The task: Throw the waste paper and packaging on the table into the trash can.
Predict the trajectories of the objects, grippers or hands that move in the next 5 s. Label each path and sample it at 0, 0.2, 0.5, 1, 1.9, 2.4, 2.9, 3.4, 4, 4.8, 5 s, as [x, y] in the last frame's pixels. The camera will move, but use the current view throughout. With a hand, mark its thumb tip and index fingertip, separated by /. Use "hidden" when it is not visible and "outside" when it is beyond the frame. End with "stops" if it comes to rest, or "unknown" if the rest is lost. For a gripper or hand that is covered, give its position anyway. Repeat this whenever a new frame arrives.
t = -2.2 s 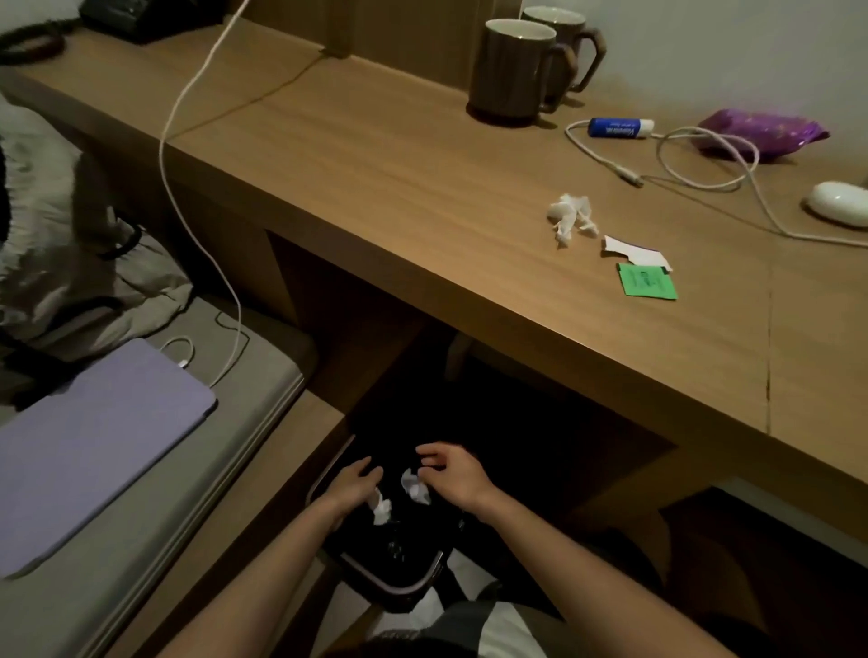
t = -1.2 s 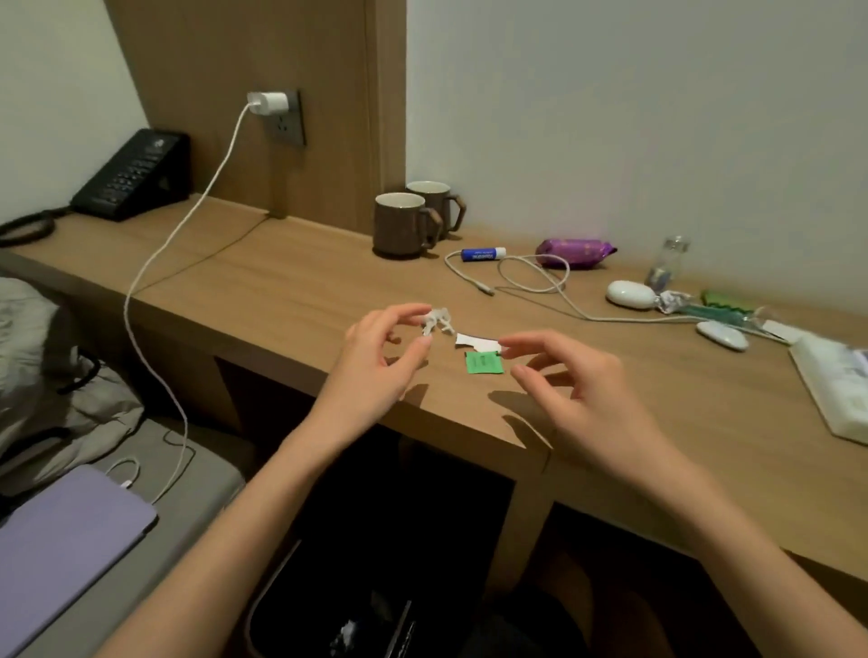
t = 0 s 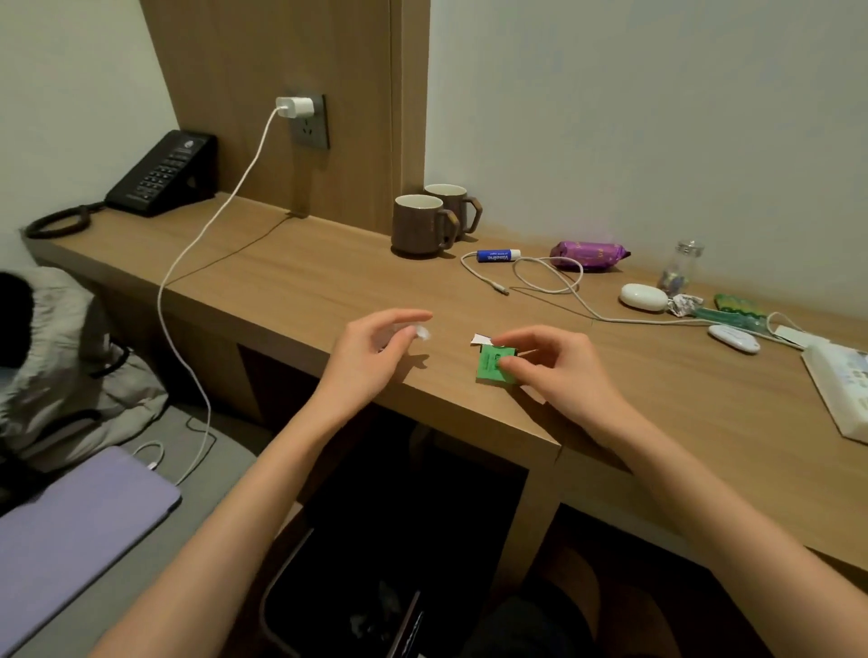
crumpled white tissue: [419, 332] [343, 364] [303, 465] [329, 565] hidden hidden hidden hidden hidden hidden hidden
small green sachet: [496, 365] [426, 417] [372, 509] [374, 555] [377, 615] stops
torn white paper scrap: [483, 341] [483, 341] [483, 341] [483, 341] [483, 341] [494, 345] [512, 335] [617, 276] [631, 296] [621, 276] [599, 288]
crumpled printed paper ball: [685, 305] [685, 305] [685, 305] [685, 305] [685, 305] [685, 305] [685, 305] [685, 305] [683, 304] [711, 268] [672, 308]
left hand: [416, 324]/[433, 308] [350, 354]/[373, 336] [314, 460]/[331, 449] [340, 557]/[336, 533] [480, 341]/[491, 316] [510, 346]/[501, 325] [518, 333]/[510, 322] [630, 270]/[627, 271] [636, 291]/[640, 289] [624, 273]/[640, 272] [588, 293]/[606, 288]
right hand: [499, 356]/[489, 339] [434, 405]/[418, 390] [372, 496]/[357, 487] [377, 551]/[378, 534] [568, 357]/[550, 328] [626, 376]/[619, 351] [627, 372]/[617, 352] [671, 336]/[656, 334] [690, 304]/[688, 295] [713, 272]/[713, 265] [673, 311]/[675, 299]

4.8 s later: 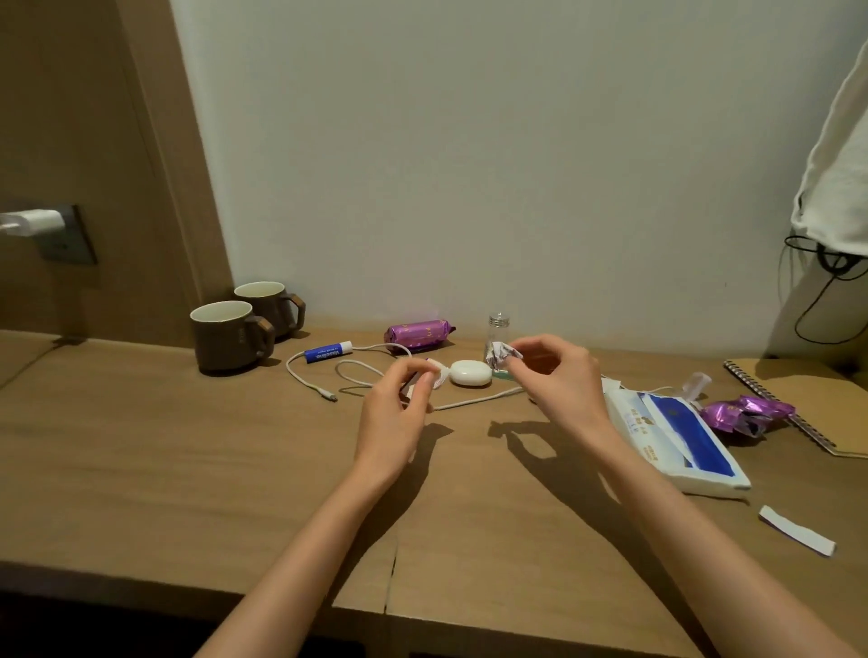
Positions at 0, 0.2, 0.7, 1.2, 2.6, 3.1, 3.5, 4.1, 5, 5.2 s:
torn white paper scrap: [427, 377] [396, 408] outside outside hidden hidden hidden hidden hidden hidden
crumpled printed paper ball: [503, 354] [466, 418] outside outside hidden hidden hidden hidden hidden hidden
long white paper strip: [797, 530] [797, 530] [797, 530] [797, 530] [797, 530] [768, 517] [744, 474] [696, 446] [635, 395] [639, 385]
empty purple foil wrapper: [745, 415] [745, 415] [745, 415] [745, 415] [745, 415] [745, 415] [745, 415] [745, 415] [723, 417] [739, 382]
left hand: [430, 373]/[443, 370] [387, 413]/[401, 406] outside outside [546, 482]/[557, 433] [682, 473]/[691, 438] [700, 452]/[693, 432] [691, 431]/[695, 433] [615, 387]/[619, 386] [617, 380]/[621, 378]
right hand: [507, 357]/[505, 350] [469, 419]/[467, 406] outside outside [667, 513]/[653, 477] [775, 520]/[770, 498] [740, 471]/[746, 468] [693, 447]/[710, 439] [740, 420]/[723, 396] [755, 390]/[755, 372]

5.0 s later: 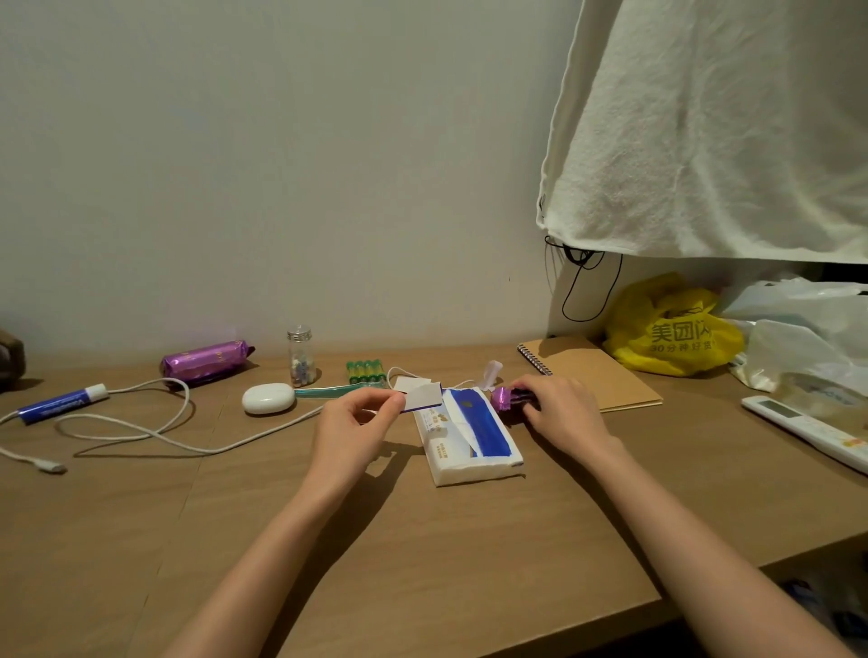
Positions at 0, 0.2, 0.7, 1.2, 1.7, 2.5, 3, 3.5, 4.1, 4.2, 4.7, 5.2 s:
long white paper strip: [422, 396] [421, 388] [183, 540] outside outside hidden hidden hidden hidden hidden hidden hidden
empty purple foil wrapper: [511, 397] [516, 366] [370, 479] outside outside hidden hidden hidden hidden hidden hidden hidden
curled pale paper strip: [491, 374] [491, 374] [491, 374] [491, 374] [491, 374] [491, 374] [491, 374] [490, 378] [490, 382] [486, 382] [498, 345] [492, 348]
left hand: [402, 392]/[406, 390] [400, 386]/[405, 383] [193, 501]/[205, 486] outside outside outside outside [359, 429]/[373, 405] [395, 370]/[401, 356] [404, 363]/[409, 351] [423, 379]/[423, 364] [420, 362]/[414, 358]
right hand: [521, 399]/[508, 380] [524, 372]/[524, 355] [359, 454]/[360, 421] outside outside outside [155, 606]/[115, 572] [493, 377]/[485, 359] [482, 377]/[478, 363] [487, 377]/[479, 370] [506, 347]/[499, 342] [500, 350]/[492, 345]

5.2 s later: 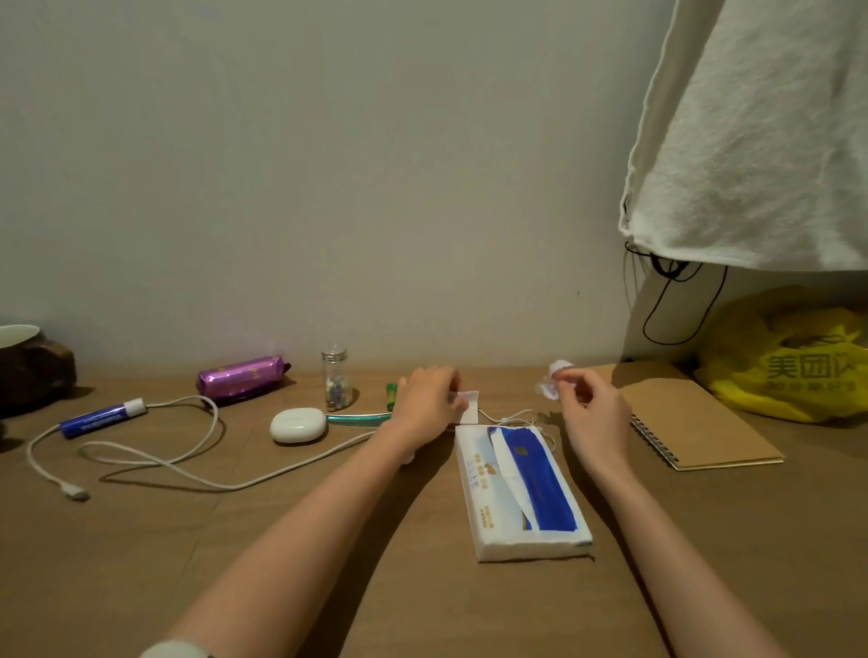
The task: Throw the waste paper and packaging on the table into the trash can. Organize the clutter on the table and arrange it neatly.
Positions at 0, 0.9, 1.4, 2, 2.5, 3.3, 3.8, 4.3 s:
square white paper piece: [467, 406] [161, 443] outside outside hidden hidden hidden hidden
curled pale paper strip: [555, 379] [302, 423] hidden outside hidden hidden hidden hidden
left hand: [467, 390]/[461, 385] [128, 418]/[156, 407] outside outside outside outside [283, 531]/[303, 481] [338, 428]/[319, 388]
right hand: [565, 382]/[554, 375] [330, 421]/[357, 393] outside outside outside outside [438, 498]/[434, 456] [468, 503]/[493, 428]

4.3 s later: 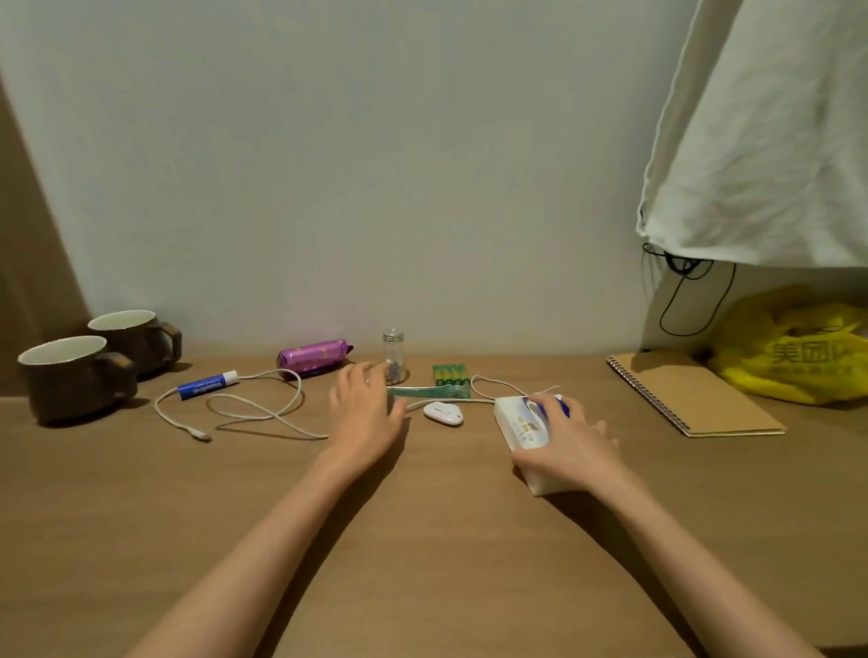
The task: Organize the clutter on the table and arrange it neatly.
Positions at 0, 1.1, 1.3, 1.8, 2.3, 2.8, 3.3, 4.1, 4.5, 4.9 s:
blue and white tissue pack: [542, 438] [470, 334] [462, 340] [436, 359] [423, 357] [433, 356] stops
pack of green batteries: [450, 373] [450, 373] [450, 373] [450, 373] [450, 373] [426, 386] [475, 348] [497, 366] [487, 354] [486, 348]
left hand: [402, 392]/[385, 361] [416, 393]/[412, 384] [412, 389]/[412, 388] [396, 385]/[397, 389] [391, 375]/[386, 367] [373, 361]/[385, 362] [369, 356]/[386, 357] [375, 349]/[383, 344] [376, 347]/[385, 343] [366, 342]/[377, 351]
right hand: [511, 452]/[530, 396] [474, 365]/[454, 319] [475, 364]/[443, 328] [439, 375]/[421, 354] [424, 367]/[415, 348] [417, 399]/[431, 372] [459, 363]/[480, 339] [495, 369]/[496, 358] [489, 365]/[487, 351] [476, 338]/[473, 332]

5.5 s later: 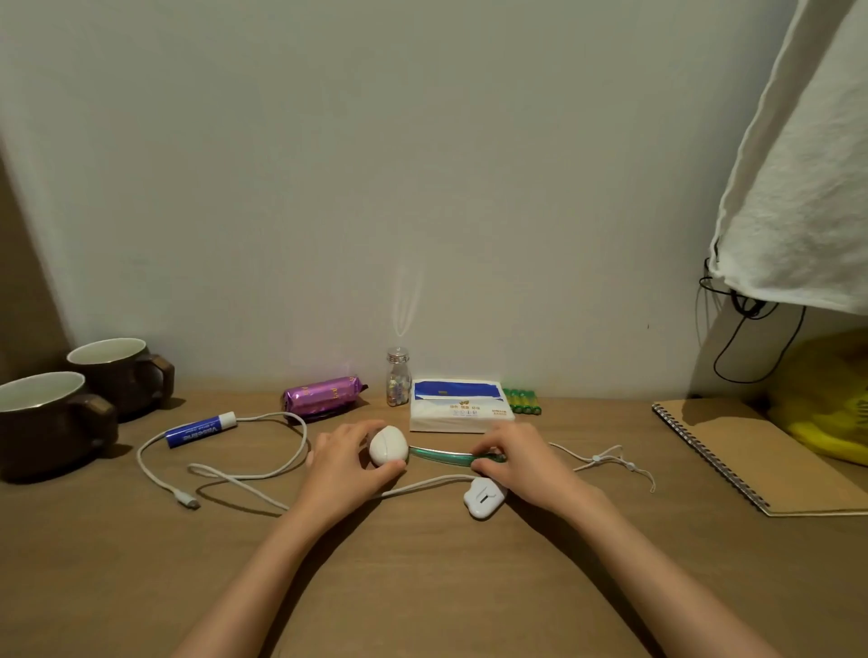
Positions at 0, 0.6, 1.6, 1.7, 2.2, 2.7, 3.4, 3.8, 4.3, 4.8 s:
slim translucent green packet: [454, 457] [450, 433] [467, 434] stops
white oval earbud case: [388, 446] [386, 450] [542, 394] [547, 405] [530, 418] stops
white cloud-shaped mini cutter: [484, 497] [484, 497] [484, 497] [484, 497] [484, 497] [484, 497] [484, 497] [482, 501] [510, 414] [520, 389]
left hand: [404, 458]/[389, 419] [407, 467]/[385, 421] [440, 467]/[434, 419] [439, 470]/[436, 424] [444, 479]/[438, 431] [442, 477]/[438, 432] [442, 474]/[437, 432] [437, 479]/[437, 442] [433, 475]/[436, 466] [431, 465]/[436, 456]
right hand: [470, 455]/[461, 445] [476, 433]/[468, 421] [547, 391]/[546, 380] [551, 399]/[551, 392] [532, 404]/[527, 407] [528, 400]/[527, 402] [530, 416]/[528, 391] [490, 509]/[467, 473] [510, 427]/[507, 404] [517, 398]/[522, 389]

